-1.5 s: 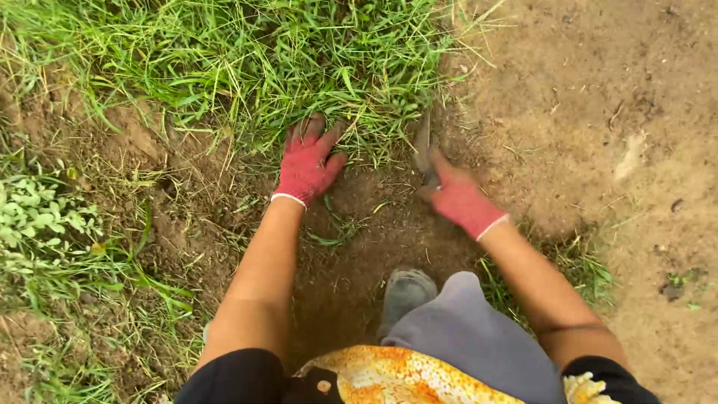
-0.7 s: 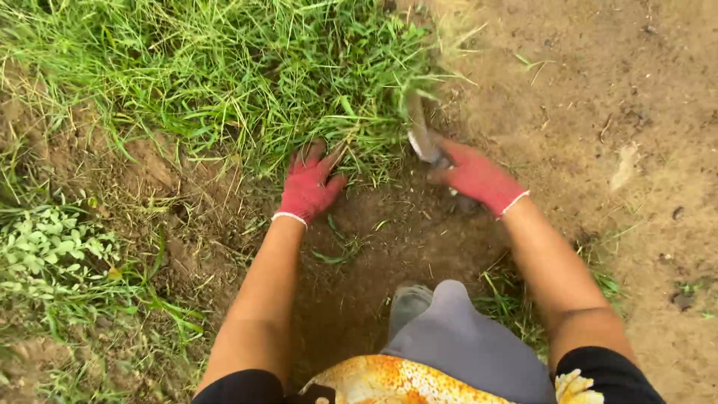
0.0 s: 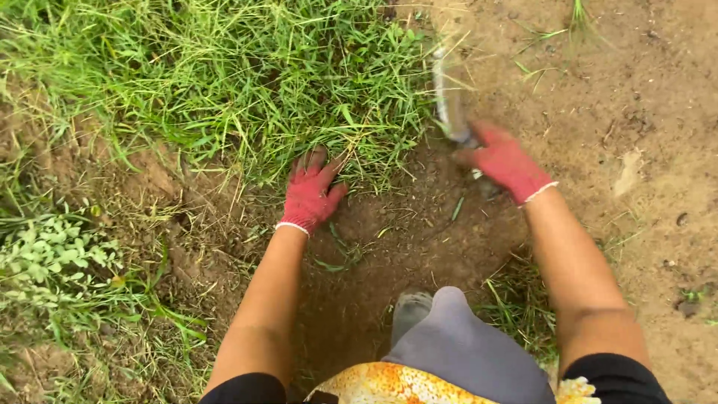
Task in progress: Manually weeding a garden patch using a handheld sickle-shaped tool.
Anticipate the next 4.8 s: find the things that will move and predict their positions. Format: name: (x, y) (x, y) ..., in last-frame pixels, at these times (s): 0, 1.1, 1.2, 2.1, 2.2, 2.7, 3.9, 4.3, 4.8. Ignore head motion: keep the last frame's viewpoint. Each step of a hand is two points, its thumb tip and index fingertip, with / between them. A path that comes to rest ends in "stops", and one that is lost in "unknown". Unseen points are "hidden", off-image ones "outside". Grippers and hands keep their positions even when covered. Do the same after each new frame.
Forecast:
curved metal weeding sickle: (453, 114) (241, 187) (251, 185) (221, 161) (263, 180) (254, 167) (285, 206) (241, 163) (270, 186)
left hand: (346, 190)/(342, 159) (254, 217)/(248, 201) (257, 219)/(255, 212) (242, 216)/(217, 186) (252, 215)/(246, 185) (264, 220)/(254, 188) (271, 245)/(269, 212) (274, 216)/(272, 195) (273, 233)/(267, 202)
right hand: (455, 157)/(459, 115) (350, 270)/(339, 250) (322, 277)/(319, 265) (310, 167)/(312, 162) (316, 171)/(318, 164) (320, 165)/(326, 157) (337, 173)/(345, 152) (366, 194)/(365, 182) (296, 206)/(300, 191)

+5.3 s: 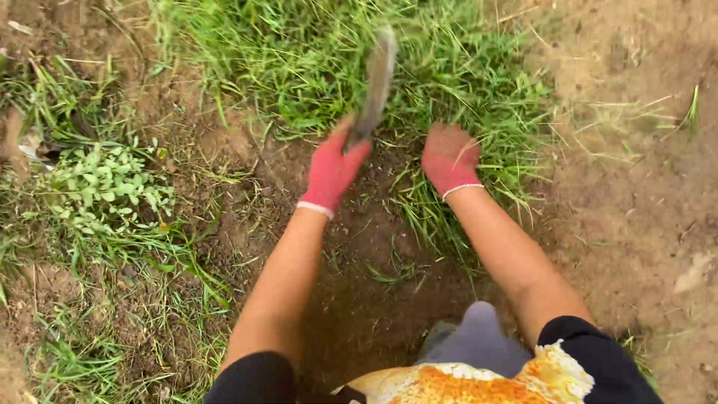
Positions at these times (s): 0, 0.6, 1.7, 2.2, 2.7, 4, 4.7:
curved metal weeding sickle: (375, 90) (412, 111) (416, 165) (375, 164) (391, 220) (372, 174) (415, 117)
clump of green grass weeds: (449, 185) (445, 190) (451, 206) (468, 184) (471, 180) (488, 203) (474, 200)
left hand: (367, 144)/(352, 110) (386, 145)/(386, 124) (384, 195)/(392, 169) (353, 202)/(351, 177) (370, 237)/(361, 205) (374, 226)/(371, 190) (392, 159)/(394, 124)
right hand: (437, 142)/(442, 134) (447, 160)/(448, 156) (481, 215)/(485, 216) (417, 206)/(398, 186) (443, 199)/(437, 193) (511, 242)/(506, 233) (466, 136)/(473, 124)

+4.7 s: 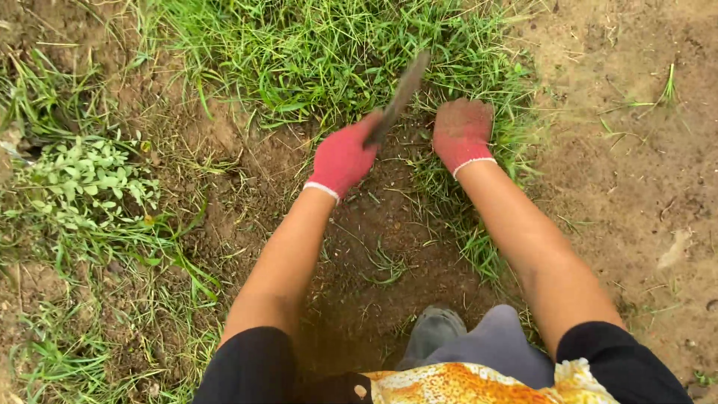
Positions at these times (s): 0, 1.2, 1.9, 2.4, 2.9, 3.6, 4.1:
curved metal weeding sickle: (397, 101) (416, 104) (418, 161) (385, 146) (362, 147) (413, 142) (403, 193)
clump of green grass weeds: (460, 185) (461, 200) (471, 206) (460, 200) (473, 202) (481, 212) (487, 215)
left hand: (375, 144)/(377, 109) (393, 156)/(395, 127) (389, 180)/(393, 146) (367, 186)/(370, 154) (358, 197)/(348, 159) (400, 193)/(399, 160) (378, 227)/(385, 195)
right hand: (450, 120)/(457, 109) (470, 173)/(474, 167) (501, 215)/(507, 209) (462, 196)/(484, 192) (451, 197)/(430, 169) (498, 207)/(495, 196) (518, 219)/(515, 211)

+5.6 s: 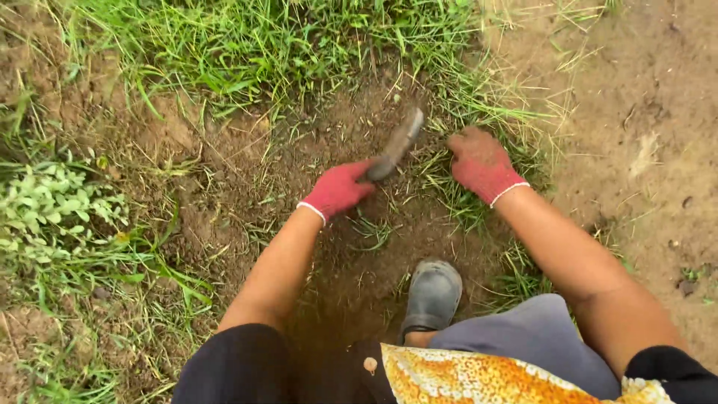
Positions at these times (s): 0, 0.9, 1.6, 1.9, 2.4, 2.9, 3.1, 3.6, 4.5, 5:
curved metal weeding sickle: (395, 148) (408, 161) (366, 119) (355, 111) (344, 122) (422, 33) outside outside (404, 6) (391, 11)
clump of green grass weeds: (477, 174) (485, 182) (561, 202) (559, 202) (584, 177) stops
tuft of thin grass weeds: hidden hidden hidden hidden (438, 31) (450, 63) (446, 67) (446, 80) (461, 75) (460, 96)
left hand: (370, 187)/(372, 161) (378, 200)/(380, 169) (359, 172)/(354, 145) (359, 162)/(345, 131) (345, 170)/(329, 137) (393, 71)/(403, 40) (392, 64)/(396, 24) (390, 65)/(387, 27) (396, 75)/(398, 41) (387, 71)/(377, 35)
right hand: (460, 158)/(452, 142) (476, 166)/(472, 157) (545, 176)/(546, 156) (501, 170)/(506, 164) (417, 48)/(387, 11) (443, 65)/(446, 59) (445, 76)/(446, 67) (450, 82)/(449, 79) (486, 53)/(495, 46) (442, 81)/(433, 69)

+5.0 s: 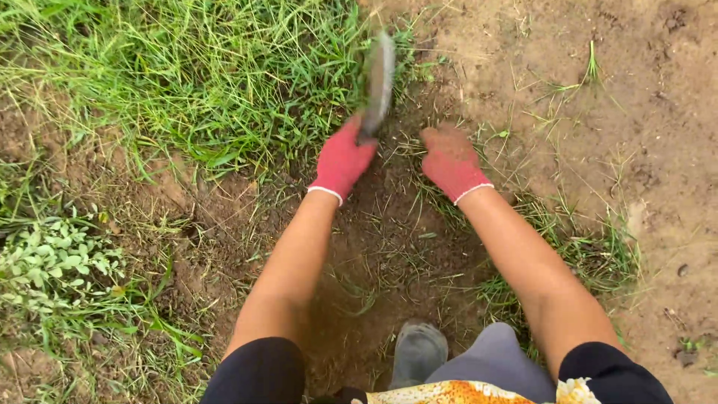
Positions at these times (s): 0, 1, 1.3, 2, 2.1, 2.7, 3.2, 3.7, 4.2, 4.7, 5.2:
curved metal weeding sickle: (378, 90) (381, 149) (361, 154) (411, 224) (389, 172) (417, 141) (430, 137) (439, 118) (434, 136) (423, 180) (375, 157)
tuft of thin grass weeds: (454, 168) (466, 191) (480, 200) (483, 192) (480, 195) (511, 197) (510, 198) (512, 195) (510, 193) (506, 193) (558, 221)
left hand: (375, 147)/(366, 112) (383, 213)/(378, 176) (378, 217)/(379, 188) (389, 251)/(398, 222) (385, 228)/(385, 194) (389, 196)/(401, 160) (400, 184)/(410, 146) (416, 153)/(424, 114) (417, 151)/(419, 116) (402, 205)/(411, 173) (386, 218)/(382, 187)
right hand: (434, 153)/(426, 140) (470, 174)/(474, 162) (447, 205)/(449, 180) (473, 197)/(481, 177) (478, 199)/(487, 179) (482, 210)/(517, 174) (478, 214)/(512, 181) (472, 213)/(507, 182) (472, 212)/(506, 182) (479, 211)/(506, 181) (544, 242)/(562, 219)

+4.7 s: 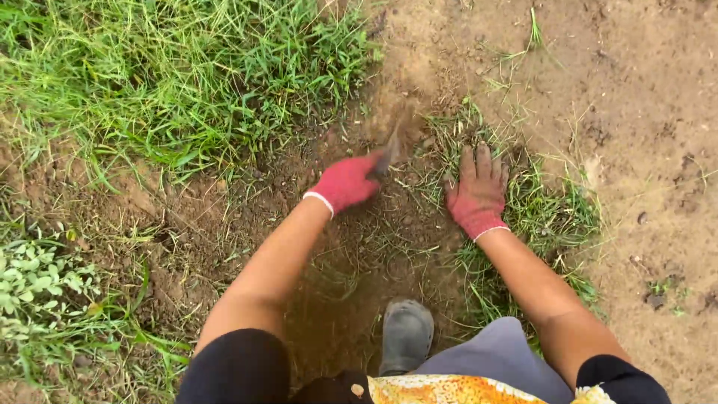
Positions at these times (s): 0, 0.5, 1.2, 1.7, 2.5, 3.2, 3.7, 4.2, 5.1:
curved metal weeding sickle: (389, 150) (341, 132) (371, 192) (385, 204) (363, 139) (442, 156) (389, 109) (365, 126) (343, 180)
tuft of thin grass weeds: (471, 157) (522, 179) (529, 179) (525, 175) (538, 173) stops
left hand: (372, 177)/(378, 146) (358, 191)/(352, 162) (354, 231)/(357, 195) (357, 230)/(362, 216) (372, 193)/(362, 157) (422, 174)/(427, 141) (387, 156)/(376, 120) (371, 177)/(363, 142) (352, 244)/(351, 212)
right hand: (447, 177)/(469, 145) (511, 200)/(524, 176) (497, 190)/(534, 159) (494, 183)/(531, 154) (499, 185)/(536, 157) (511, 187)/(550, 156) stops

